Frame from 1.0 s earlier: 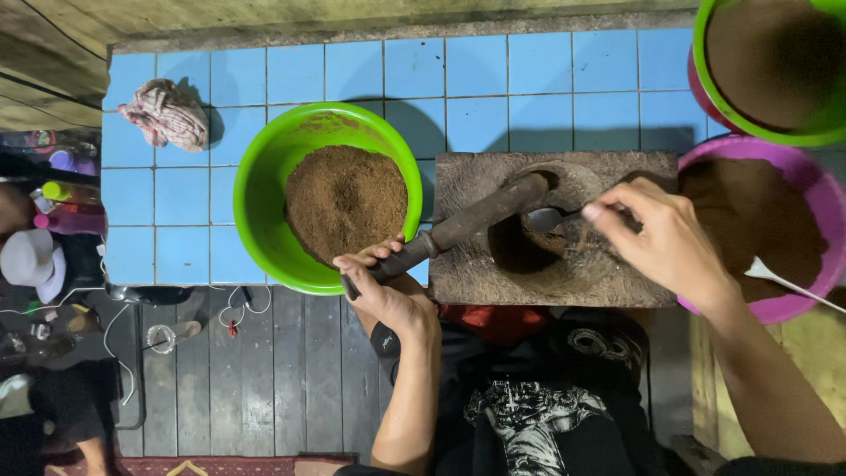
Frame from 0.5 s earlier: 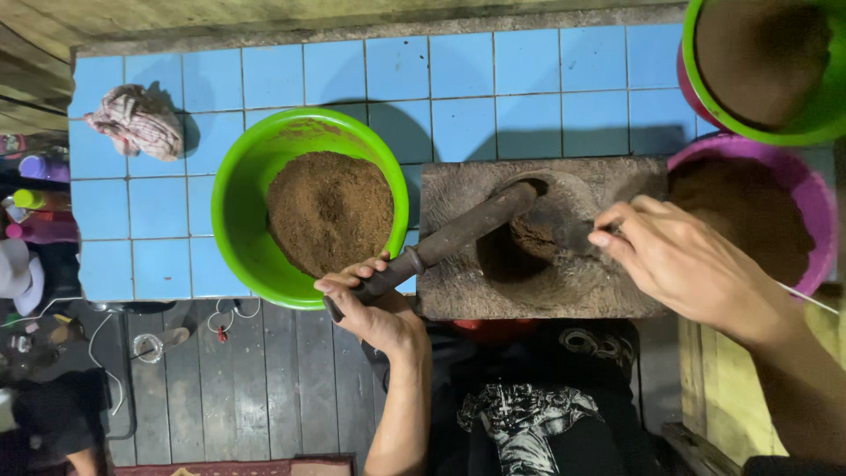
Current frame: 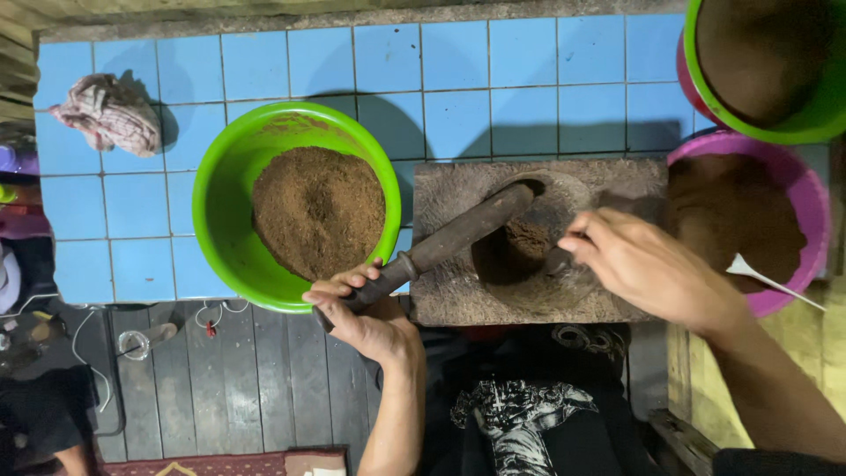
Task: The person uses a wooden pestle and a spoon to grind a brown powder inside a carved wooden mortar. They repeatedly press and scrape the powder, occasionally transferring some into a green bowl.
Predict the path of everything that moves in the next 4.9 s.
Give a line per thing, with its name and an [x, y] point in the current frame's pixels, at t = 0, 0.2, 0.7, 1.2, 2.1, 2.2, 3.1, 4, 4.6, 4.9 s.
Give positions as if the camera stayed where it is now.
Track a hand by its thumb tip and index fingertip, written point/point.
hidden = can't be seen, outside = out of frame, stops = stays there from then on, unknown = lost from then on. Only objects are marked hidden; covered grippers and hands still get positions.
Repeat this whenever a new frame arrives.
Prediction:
metal spoon: [566, 255] [582, 253] [568, 252] [575, 253] [589, 245] [585, 243] [558, 268] [556, 244] [554, 229] [555, 229]
left hand: [311, 299]/[345, 297] [311, 299]/[345, 297] [312, 301]/[345, 298] [309, 300]/[345, 299] [316, 295]/[345, 298] [316, 294]/[345, 298] [306, 297]/[348, 295] [301, 298]/[343, 294] [323, 303]/[347, 292] [334, 299]/[344, 292]
right hand: [576, 245]/[577, 249] [593, 236]/[588, 239] [577, 253]/[576, 250] [586, 260]/[587, 245] [594, 218]/[606, 224] [600, 227]/[608, 226] [568, 261]/[569, 258] [548, 272]/[545, 279] [580, 254]/[557, 229] [580, 255]/[559, 233]

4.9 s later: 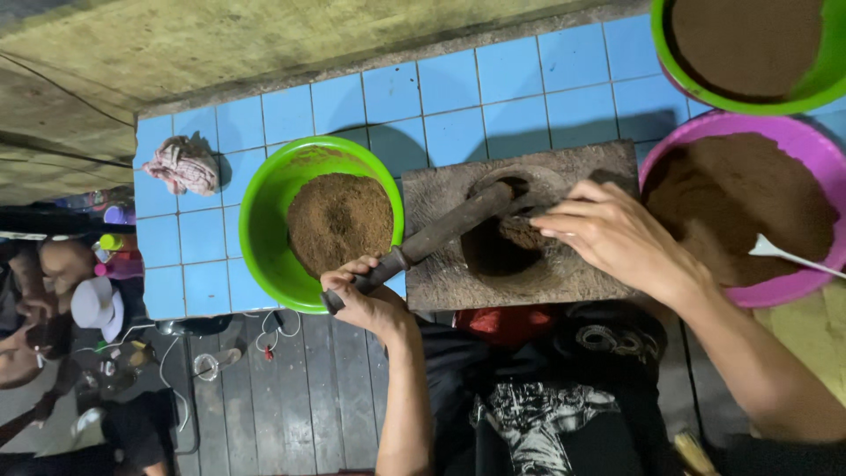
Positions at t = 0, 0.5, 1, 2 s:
metal spoon: [537, 216] [533, 213] [534, 218] [522, 240]
right hand: [563, 238]/[540, 218] [561, 235]/[544, 214] [556, 242]/[543, 221] [538, 238]/[534, 236]

